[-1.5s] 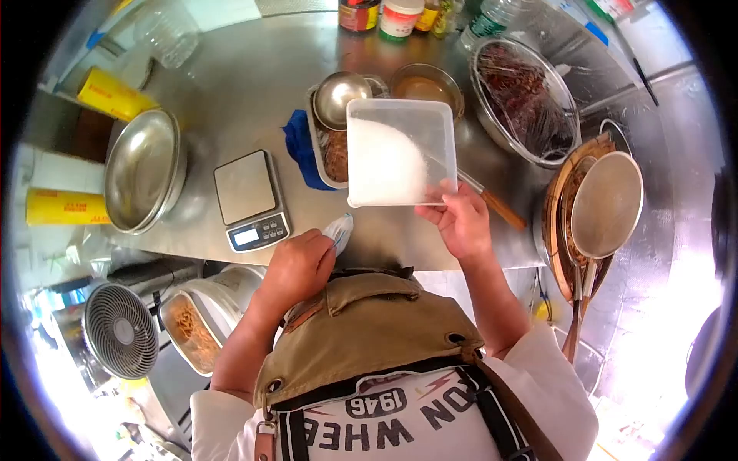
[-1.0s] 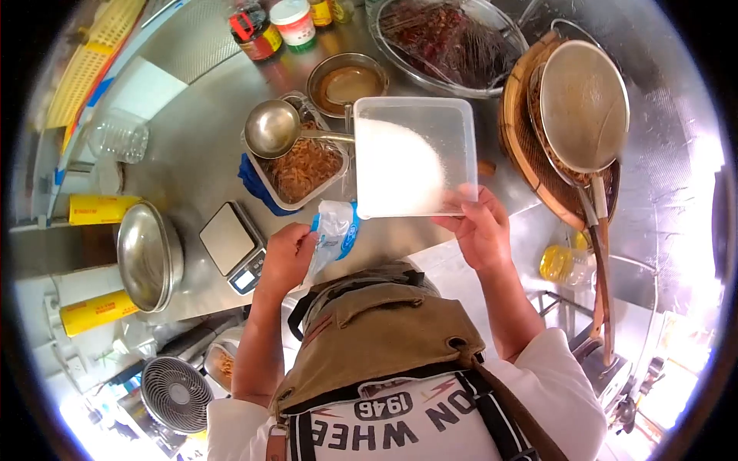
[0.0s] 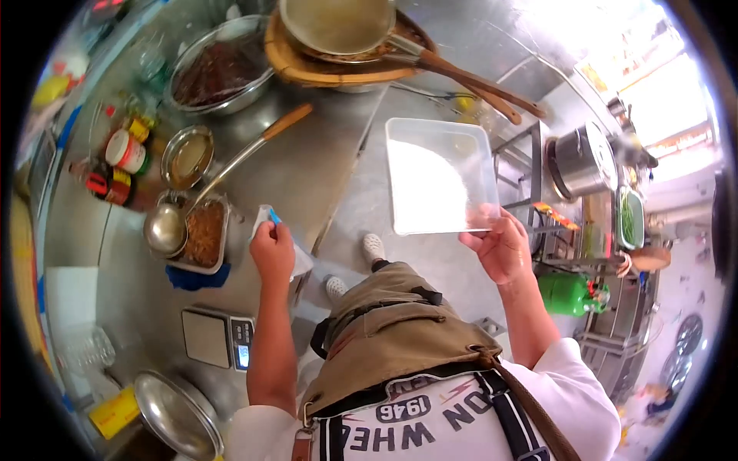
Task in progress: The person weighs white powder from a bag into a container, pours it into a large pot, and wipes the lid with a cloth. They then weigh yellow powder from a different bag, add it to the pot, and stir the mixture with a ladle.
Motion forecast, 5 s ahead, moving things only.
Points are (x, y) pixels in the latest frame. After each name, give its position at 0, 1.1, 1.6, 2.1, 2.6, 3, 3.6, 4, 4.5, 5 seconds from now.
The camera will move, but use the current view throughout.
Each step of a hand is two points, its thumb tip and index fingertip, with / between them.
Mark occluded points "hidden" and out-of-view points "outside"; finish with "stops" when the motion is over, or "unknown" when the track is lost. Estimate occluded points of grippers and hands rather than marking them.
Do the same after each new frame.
clear square plastic container: (441, 176) (621, 181) (634, 185) (638, 198) (636, 203) stops
white and blue powder bag: (283, 243) (393, 188) stops
left hand: (281, 226)/(279, 230) (365, 185)/(355, 177) (551, 159)/(547, 158) (612, 159)/(614, 155) (608, 159)/(612, 157) (608, 159)/(611, 158) (608, 160)/(610, 158) (612, 160)/(614, 157) (609, 160)/(612, 158) (624, 167)/(625, 165)
right hand: (492, 221)/(484, 207) (627, 206)/(624, 204) (637, 206)/(634, 204) (641, 217)/(639, 214) stops

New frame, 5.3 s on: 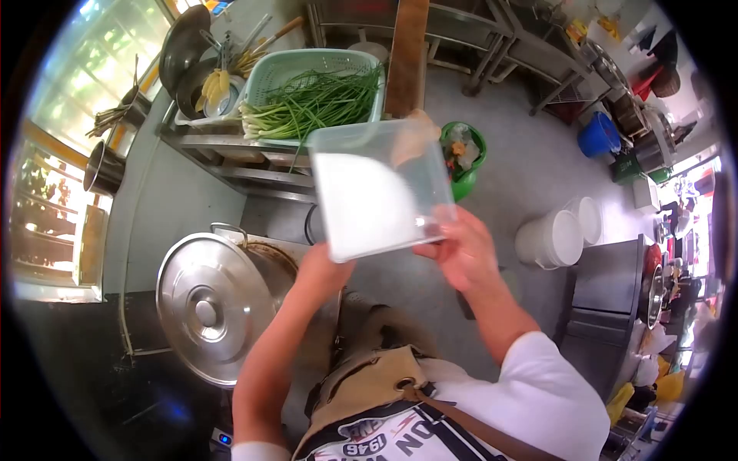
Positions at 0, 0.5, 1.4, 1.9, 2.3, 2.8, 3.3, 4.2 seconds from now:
clear square plastic container: (382, 188) (506, 208) (306, 204) (307, 205) (291, 191) (226, 259) (190, 281) (169, 323)
round steel pot lid: (212, 309) (212, 309) (212, 309) (211, 314) (193, 329) (158, 385) (161, 385) (150, 378)
orange patterned cloth: (415, 135) (420, 130) (203, 332) (212, 314) (192, 325) (162, 400) (168, 397) (154, 386)
left hand: (354, 254)/(351, 246) (416, 139)/(412, 139) (209, 327)/(209, 327) (219, 319)/(201, 303) (196, 332)/(181, 322) (143, 392)/(138, 382) (147, 398)/(139, 386) (137, 392)/(128, 378)
right hand: (447, 225)/(433, 208) (540, 257)/(534, 242) (375, 230)/(360, 218) (377, 220)/(362, 217) (357, 200)/(342, 198) (270, 257)/(264, 250) (217, 279)/(215, 261) (191, 324)/(185, 303)

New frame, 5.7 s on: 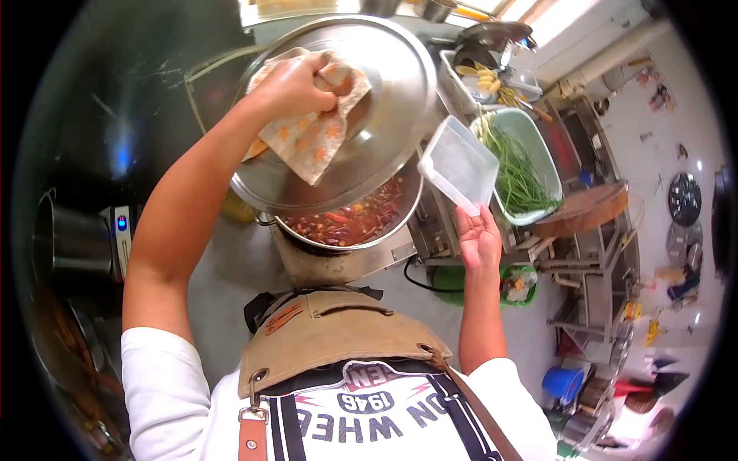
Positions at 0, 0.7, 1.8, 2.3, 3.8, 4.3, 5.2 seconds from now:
clear square plastic container: (459, 165) (470, 173) (347, 207) outside outside stops
round steel pot lid: (332, 115) (349, 161) (322, 167) stops
orange patterned cloth: (309, 115) (329, 156) (287, 198) stops
left hand: (329, 101)/(327, 74) (359, 168)/(361, 139) (280, 249)/(275, 235) (246, 448)/(251, 447) outside stops
right hand: (484, 206)/(475, 202) (492, 219)/(477, 211) (421, 249)/(402, 239) (183, 448)/(187, 448) outside stops

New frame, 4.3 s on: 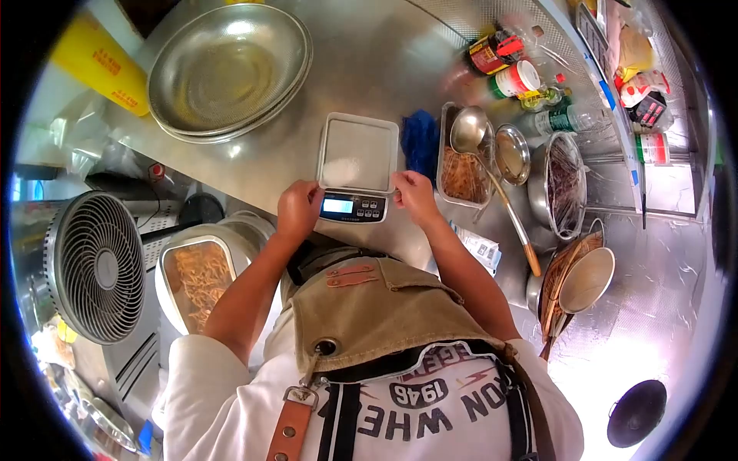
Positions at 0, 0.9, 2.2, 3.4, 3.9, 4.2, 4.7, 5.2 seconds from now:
clear square plastic container: (359, 153) (362, 155) (362, 154) (364, 154) (409, 164) (456, 219) (484, 349) (471, 394)
left hand: (320, 192)/(316, 190) (327, 192)/(323, 186) (290, 202)/(285, 208) (310, 177)/(317, 173) (346, 202)/(345, 190) (387, 243)/(393, 229) (413, 307)/(410, 302) (415, 361)/(409, 355)
right hand: (394, 175)/(393, 182) (395, 175)/(396, 182) (410, 224)/(403, 230) (397, 175)/(393, 177) (450, 196)/(440, 183) (481, 255)/(470, 243) (477, 382)/(476, 364) (462, 414)/(462, 405)

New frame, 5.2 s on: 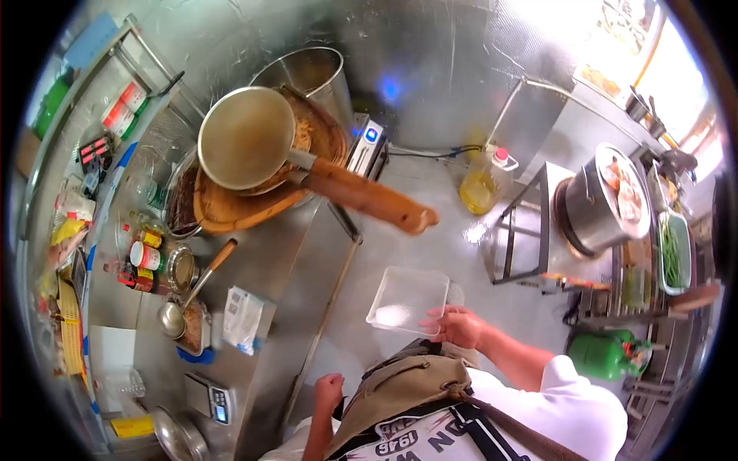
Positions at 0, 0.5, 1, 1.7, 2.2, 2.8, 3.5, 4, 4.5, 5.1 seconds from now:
clear square plastic container: (409, 301) (462, 138) (389, 83) (304, 49) (315, 59) (319, 61) (300, 30) (295, 35) (257, 60) (319, 365)
left hand: (342, 379)/(340, 379) (391, 336)/(390, 340) (424, 303)/(430, 304) (439, 223)/(445, 220) (430, 215)/(435, 217) (417, 218)/(420, 215) (417, 189)/(427, 186) (435, 195)/(442, 199) (454, 220)/(456, 220) (511, 235)/(509, 232)
right hand: (440, 319)/(431, 313) (486, 153)/(478, 152) (417, 84)/(407, 90) (328, 47)/(323, 45) (332, 51)/(327, 51) (339, 53)/(331, 53) (321, 36)/(317, 34) (317, 31)/(310, 38) (300, 43)/(284, 64) (346, 194)/(341, 258)

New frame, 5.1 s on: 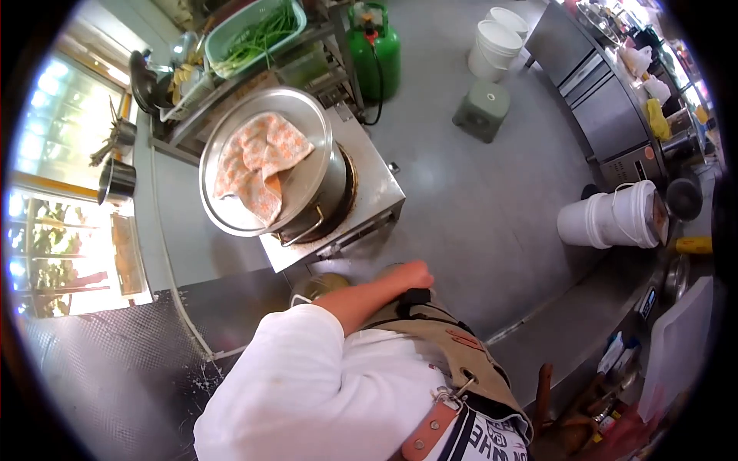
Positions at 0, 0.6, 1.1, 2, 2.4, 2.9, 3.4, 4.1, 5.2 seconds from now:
clear square plastic container: (678, 346) (688, 286) (651, 128) (581, 49) (563, 20) (616, 97) (643, 240) (656, 316) (659, 318)
orange patterned cloth: (261, 165) (268, 162) (340, 8) outside outside hidden hidden hidden hidden
left hand: (430, 278)/(422, 279) (257, 151)/(256, 149) outside outside (333, 3)/(322, 4) (581, 53)/(579, 66) (652, 203)/(645, 205) (669, 292)/(664, 293) (667, 303)/(662, 299)
right hand: (650, 410)/(659, 385) (671, 308)/(669, 287) (684, 166)/(674, 156) (601, 62)/(593, 61) (581, 25)/(574, 27) (616, 109)/(613, 109) (635, 249)/(634, 248) (654, 322)/(652, 322) (651, 328)/(647, 326)

